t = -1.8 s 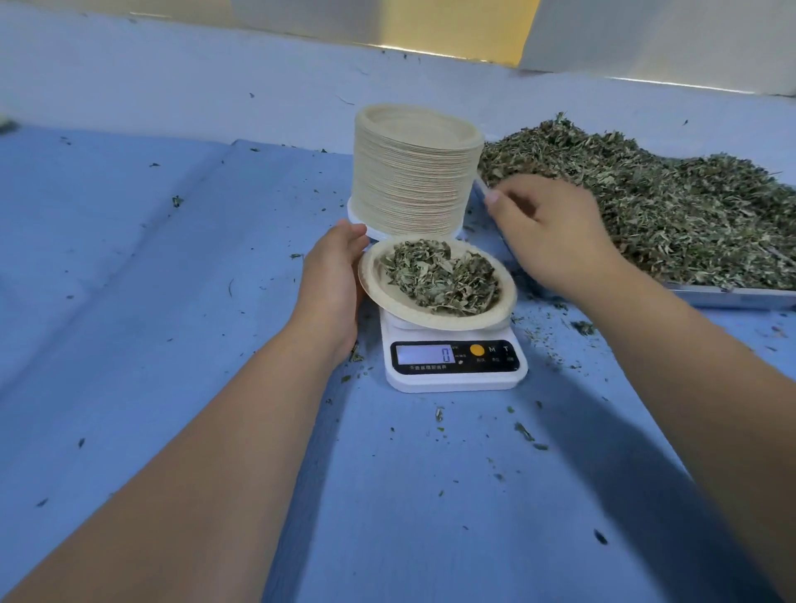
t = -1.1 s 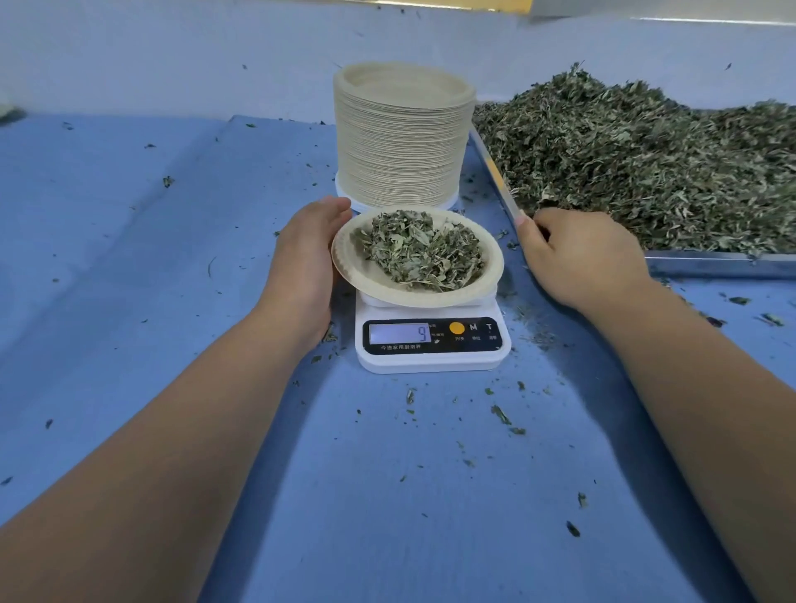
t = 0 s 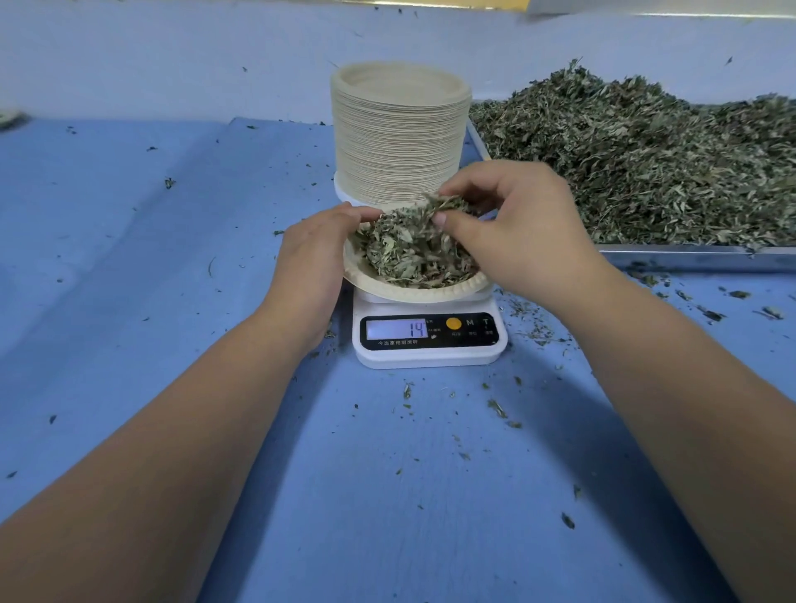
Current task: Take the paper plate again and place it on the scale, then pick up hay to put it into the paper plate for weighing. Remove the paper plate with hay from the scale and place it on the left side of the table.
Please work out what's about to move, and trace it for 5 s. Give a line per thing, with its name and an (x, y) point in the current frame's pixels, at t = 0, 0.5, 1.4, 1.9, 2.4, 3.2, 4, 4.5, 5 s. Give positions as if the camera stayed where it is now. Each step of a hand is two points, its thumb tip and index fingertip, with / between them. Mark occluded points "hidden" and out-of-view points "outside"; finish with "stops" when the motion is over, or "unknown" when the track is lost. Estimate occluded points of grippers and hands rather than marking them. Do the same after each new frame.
paper plate: (419, 254) (419, 254) (419, 254) (419, 254) (406, 249) (359, 242) (121, 230) (20, 178) (6, 133)
small pinch of hay: (445, 220) (446, 186) (563, 224) hidden hidden hidden hidden hidden hidden
left hand: (366, 219)/(380, 205) (350, 216)/(371, 199) (341, 212)/(363, 203) (339, 213)/(357, 204) (336, 205)/(352, 197) (291, 214)/(316, 201) (52, 213)/(50, 216) outside outside
right hand: (436, 212)/(433, 196) (442, 176)/(449, 155) (588, 203)/(585, 184) (499, 204)/(496, 218) (466, 210)/(471, 227) (390, 293)/(408, 259) (117, 266)/(180, 246) (29, 207)/(78, 193) (19, 149)/(59, 136)

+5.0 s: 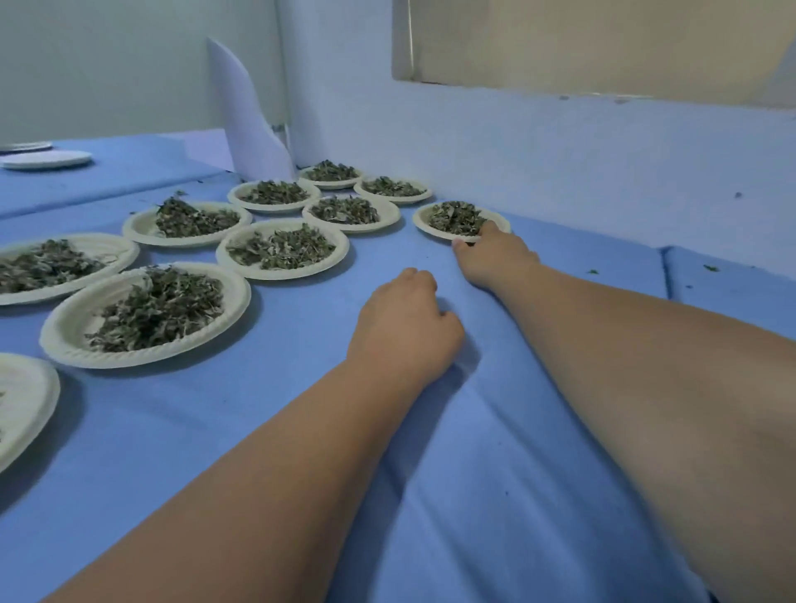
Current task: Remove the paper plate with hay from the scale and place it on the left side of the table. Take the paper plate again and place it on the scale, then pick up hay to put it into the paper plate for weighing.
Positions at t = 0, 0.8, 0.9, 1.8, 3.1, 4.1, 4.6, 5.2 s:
paper plate: (460, 221) (465, 209) (470, 209) (467, 206) (480, 209) stops
left hand: (434, 308)/(426, 293) (436, 309)/(426, 317) (436, 310)/(426, 317) (439, 312)/(441, 312) (618, 477)/(575, 398) outside (721, 465)/(715, 466) outside
right hand: (459, 239)/(488, 230) (442, 236)/(448, 235) (441, 236)/(445, 237) (451, 236)/(451, 224) (561, 359)/(567, 319) unknown

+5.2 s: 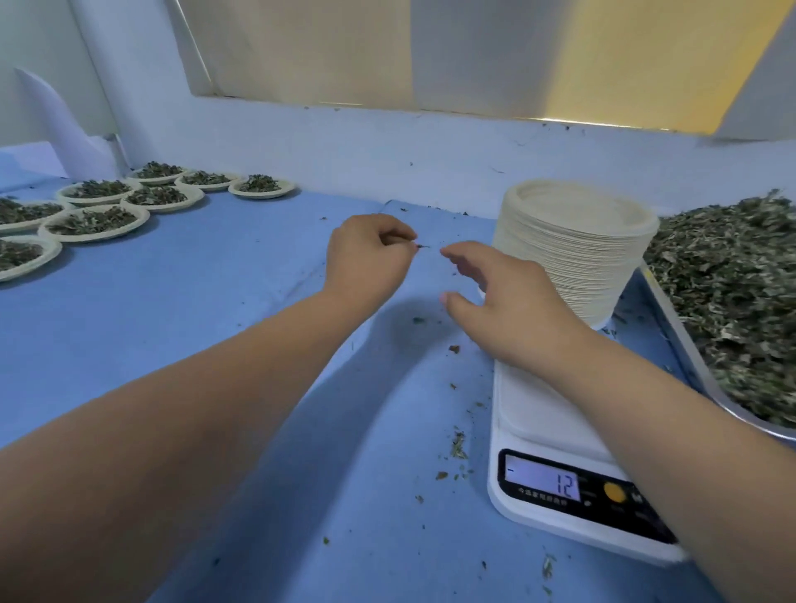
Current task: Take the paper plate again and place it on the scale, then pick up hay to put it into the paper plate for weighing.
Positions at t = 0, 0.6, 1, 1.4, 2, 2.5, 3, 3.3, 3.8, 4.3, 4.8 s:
paper plate: (580, 209) (580, 209) (580, 209) (580, 209) (580, 209) (580, 209) (580, 209) (590, 203) (609, 192) (572, 207) (567, 202)
left hand: (406, 246)/(417, 240) (624, 248)/(645, 239) (605, 221)/(588, 250) (607, 214)/(586, 235) (603, 217)/(589, 239) (593, 218)/(587, 231) (598, 211)/(600, 223) (598, 218)/(612, 226) (596, 216)/(622, 203) (541, 214)/(564, 210) (574, 199)/(560, 215)
right hand: (445, 293)/(440, 249) (743, 336)/(737, 330) outside/(748, 351) (777, 360)/(746, 334) (759, 363)/(736, 360) (738, 375)/(719, 378) (731, 373)/(715, 387) (735, 377)/(724, 395) (756, 353)/(731, 346) (759, 350)/(739, 346) (752, 354)/(736, 351)

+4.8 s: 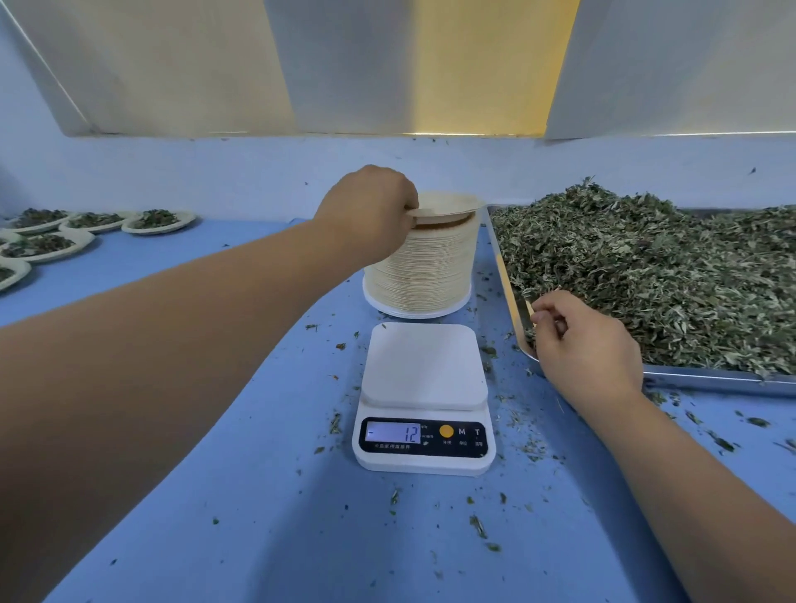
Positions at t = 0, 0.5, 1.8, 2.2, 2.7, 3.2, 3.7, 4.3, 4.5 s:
paper plate: (429, 206) (437, 208) (457, 209) (465, 211) (460, 186) (437, 237) (408, 361) stops
left hand: (401, 211)/(396, 224) (434, 222)/(427, 221) (413, 223)/(407, 225) (423, 224)/(417, 222) (407, 213)/(424, 191) (356, 247)/(372, 235) (345, 349)/(349, 336) (345, 355)/(346, 325) (341, 357)/(349, 336)
right hand: (543, 310)/(536, 310) (543, 314)/(535, 316) (544, 317)/(534, 321) (542, 318)/(533, 323) (544, 318)/(534, 322) (542, 321)/(532, 319) (543, 321)/(528, 317) (518, 299)/(514, 301) (501, 280)/(492, 276)

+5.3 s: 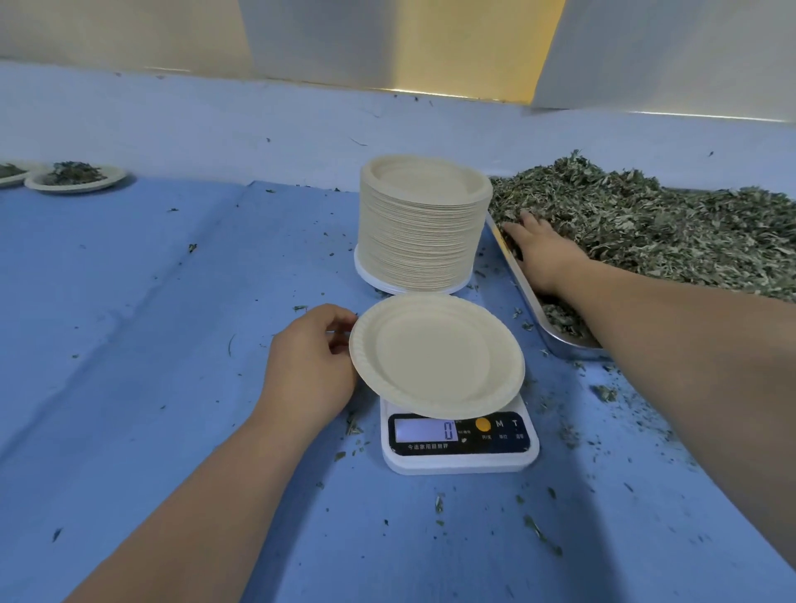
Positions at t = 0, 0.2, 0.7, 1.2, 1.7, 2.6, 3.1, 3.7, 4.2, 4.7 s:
handful of hay: hidden hidden hidden hidden (536, 258) (575, 254) (583, 247) (584, 233) (506, 215) (440, 343)
left hand: (348, 346)/(361, 327) (349, 346)/(362, 328) (350, 345)/(362, 328) (337, 344)/(359, 329) (347, 340)/(361, 327) (351, 341)/(367, 327) (351, 310)/(354, 315) (342, 318)/(362, 322) (337, 322)/(362, 326) (348, 305)/(375, 310)
right hand: (514, 261)/(506, 223) (505, 273)/(507, 259) (538, 290)/(529, 296) (557, 246)/(546, 236) (540, 254)/(544, 244) (566, 245)/(575, 234) (574, 241)/(581, 233) (574, 230)/(578, 223) (499, 178)/(505, 181) (444, 286)/(435, 272)

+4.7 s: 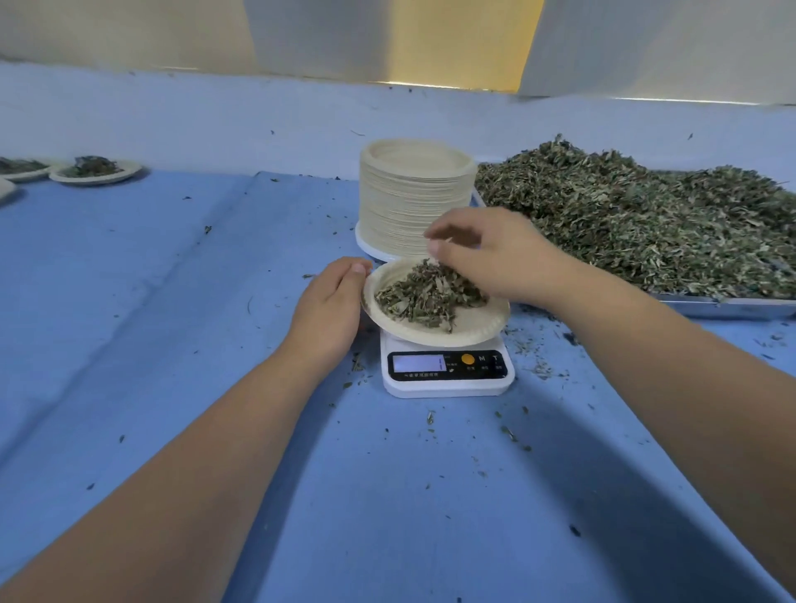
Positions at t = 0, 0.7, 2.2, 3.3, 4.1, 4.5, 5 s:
left hand: (350, 263)/(374, 268) (372, 260)/(385, 248) (354, 265)/(386, 270) (355, 264)/(383, 271) (356, 263)/(380, 269) (357, 263)/(371, 255) (362, 259)/(343, 240)
right hand: (432, 241)/(425, 232) (517, 259)/(541, 286) (530, 212)/(558, 246) (451, 201)/(452, 228) (498, 174)/(487, 203) (566, 251)/(556, 253) (511, 276)/(507, 279)

